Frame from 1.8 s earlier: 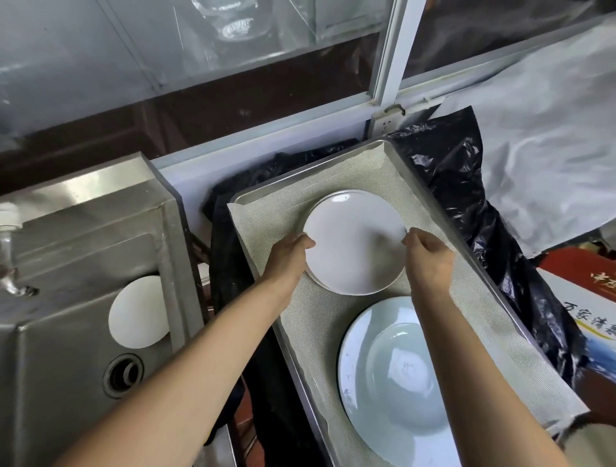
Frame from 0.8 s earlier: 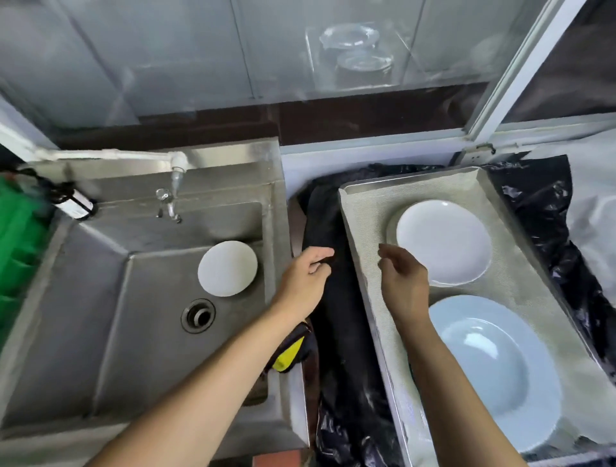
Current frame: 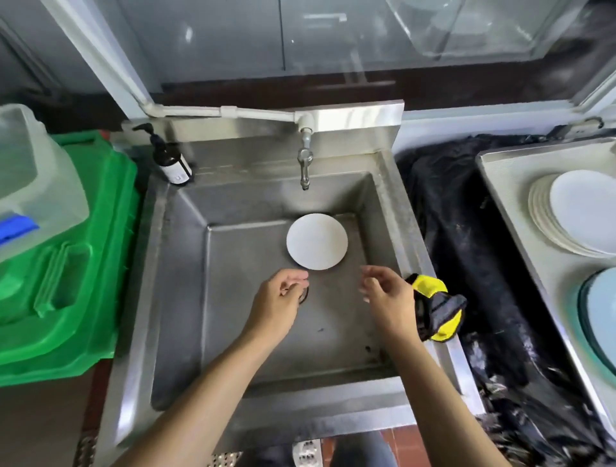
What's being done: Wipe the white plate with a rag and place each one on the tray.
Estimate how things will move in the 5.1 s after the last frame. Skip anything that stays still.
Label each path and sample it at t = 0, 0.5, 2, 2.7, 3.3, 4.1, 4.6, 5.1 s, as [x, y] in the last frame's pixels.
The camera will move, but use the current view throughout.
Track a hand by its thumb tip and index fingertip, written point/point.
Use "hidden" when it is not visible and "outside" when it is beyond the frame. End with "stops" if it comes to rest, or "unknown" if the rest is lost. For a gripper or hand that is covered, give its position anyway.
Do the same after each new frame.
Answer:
white plate: [317, 241] [317, 241] [298, 293] [287, 287] [299, 287] [328, 276] [321, 256] [312, 233]
black and yellow rag: [436, 308] [436, 308] [436, 308] [436, 308] [439, 307] [419, 239] [337, 227] [306, 204]
left hand: [294, 290]/[307, 279] [280, 279]/[288, 269] [271, 318]/[273, 313] [244, 288]/[256, 286] [245, 273]/[272, 274] [261, 244]/[283, 262] [246, 213]/[272, 243] [224, 198]/[256, 225]
right hand: [367, 281]/[357, 276] [344, 268]/[337, 261] [320, 267]/[324, 265] [321, 297]/[323, 284] [400, 296]/[399, 281] [415, 250]/[445, 219] [304, 256]/[305, 217] [276, 231]/[266, 197]

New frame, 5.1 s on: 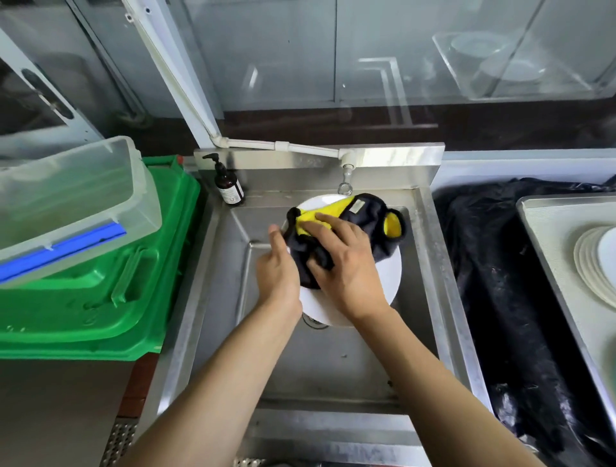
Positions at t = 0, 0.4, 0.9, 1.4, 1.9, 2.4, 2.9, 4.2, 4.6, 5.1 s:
white plate: [345, 262] [328, 256] [324, 258] [315, 226] [321, 253] [321, 237] [317, 237] [304, 237] [302, 224] [292, 231]
black and yellow rag: [342, 234] [353, 238] [357, 246] [337, 274] [371, 246] [338, 239] [336, 246] [358, 214] [319, 287] [365, 260]
left hand: [273, 224]/[296, 249] [263, 221]/[285, 246] [257, 222]/[283, 249] [245, 211]/[273, 239] [250, 214]/[281, 247] [247, 209]/[277, 240] [240, 206]/[269, 241] [230, 202]/[261, 228] [227, 200]/[261, 228] [209, 204]/[248, 225]
right hand: [313, 257]/[308, 226] [324, 254]/[316, 225] [328, 261]/[324, 231] [296, 298]/[284, 269] [372, 255]/[374, 222] [297, 275]/[281, 244] [290, 283]/[278, 252] [361, 233]/[352, 201] [297, 308]/[286, 274] [365, 262]/[373, 233]

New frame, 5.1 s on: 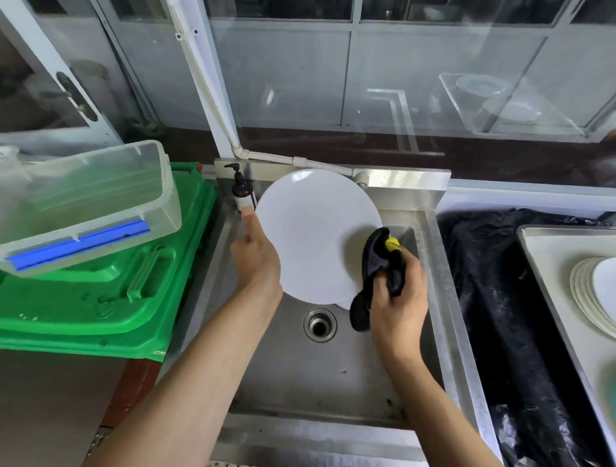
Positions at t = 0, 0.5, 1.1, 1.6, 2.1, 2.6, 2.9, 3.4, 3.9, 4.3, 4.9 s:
white plate: [319, 237] [323, 245] [328, 262] [312, 225] [323, 234] [346, 249] [343, 249] [338, 249] [336, 273] [327, 274] [340, 248]
black and yellow rag: [377, 272] [372, 206] [348, 231] [329, 276] [330, 278] [382, 294] [382, 302] [377, 315] [401, 267] [348, 222] [345, 236]
left hand: [246, 206]/[278, 228] [252, 205]/[282, 238] [265, 222]/[284, 260] [243, 205]/[267, 230] [276, 200]/[287, 225] [302, 243]/[301, 252] [290, 239]/[297, 246] [278, 223]/[300, 228] [299, 224]/[313, 233] [302, 224]/[310, 240] [306, 208]/[319, 223]
right hand: [384, 271]/[392, 244] [372, 229]/[367, 198] [323, 244]/[313, 215] [316, 301]/[308, 268] [332, 294]/[329, 261] [380, 266]/[388, 251] [384, 267]/[388, 255] [380, 274]/[382, 272] [406, 230]/[414, 226] [343, 231]/[350, 201] [311, 240]/[306, 214]

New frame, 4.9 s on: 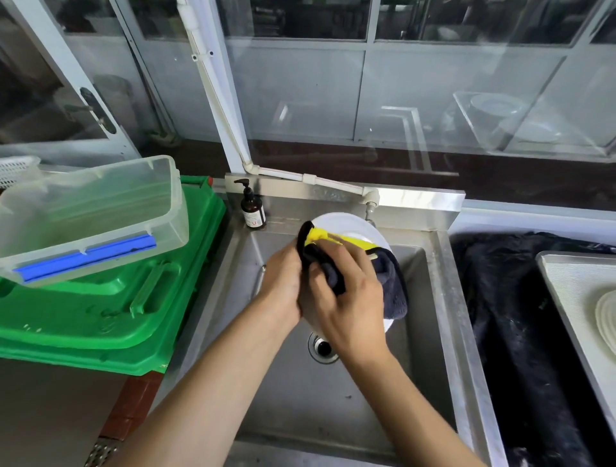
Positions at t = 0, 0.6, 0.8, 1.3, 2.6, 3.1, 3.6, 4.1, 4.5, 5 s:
white plate: [346, 274] [345, 289] [347, 266] [345, 262] [338, 285] [345, 278] [330, 264] [337, 248] [337, 282] [331, 269]
black and yellow rag: [352, 265] [368, 261] [357, 290] [348, 307] [350, 266] [357, 264] [390, 281] [345, 299] [380, 273] [343, 304]
left hand: [313, 231]/[326, 248] [314, 242]/[323, 249] [306, 229]/[319, 243] [298, 232]/[316, 248] [307, 232]/[317, 246] [305, 226]/[319, 240] [279, 217]/[291, 228] [282, 221]/[304, 235] [290, 239]/[304, 246] [284, 241]/[300, 254]
right hand: [316, 267]/[312, 240] [364, 267]/[365, 245] [329, 304]/[326, 276] [314, 323]/[304, 299] [348, 274]/[348, 249] [330, 266]/[324, 242] [395, 265]/[396, 249] [328, 317]/[316, 294] [387, 252]/[384, 235] [314, 317]/[304, 292]

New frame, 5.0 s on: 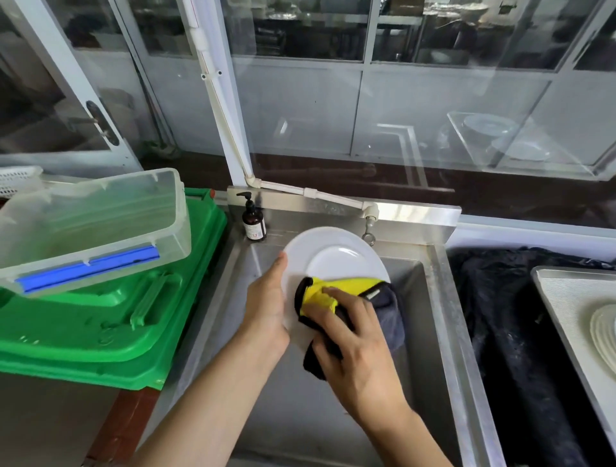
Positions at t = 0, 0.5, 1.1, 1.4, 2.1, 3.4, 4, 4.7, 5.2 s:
white plate: [335, 281] [349, 294] [396, 338] [396, 356] [394, 355] [401, 386] [566, 393] outside outside
black and yellow rag: [349, 316] [362, 329] [458, 351] [468, 415] [467, 431] stops
left hand: [289, 253]/[304, 267] [306, 259]/[313, 268] [371, 299]/[374, 303] [363, 311]/[382, 316] [345, 320]/[357, 320] [345, 346]/[353, 349] [499, 344]/[502, 345] outside outside
right hand: [320, 329]/[309, 304] [357, 349]/[345, 322] [478, 373]/[471, 348] [457, 423]/[458, 396] [458, 379]/[447, 349] [479, 387]/[475, 374] outside outside outside

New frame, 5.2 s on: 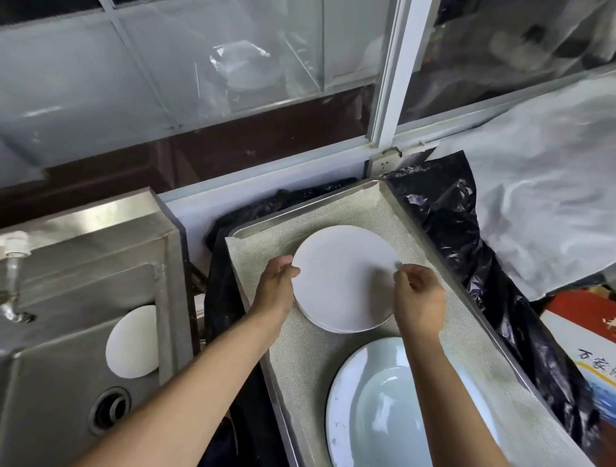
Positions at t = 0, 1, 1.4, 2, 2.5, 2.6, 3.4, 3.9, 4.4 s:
white plate: [134, 342] [134, 342] [134, 342] [134, 342] [134, 342] [134, 342] [123, 349] [64, 413] [56, 449]
left hand: [294, 272]/[295, 260] [181, 361]/[192, 340] [21, 444]/[37, 419] outside [76, 413]/[83, 399] [90, 391]/[96, 378] [98, 368]/[93, 353] [38, 448]/[34, 430] outside
right hand: [403, 275]/[403, 268] [263, 329]/[254, 311] [117, 401]/[104, 383] [14, 466]/outside [126, 361]/[129, 350] [147, 345]/[155, 332] [162, 341]/[161, 334] [104, 389]/[106, 384] [85, 416]/[89, 418]

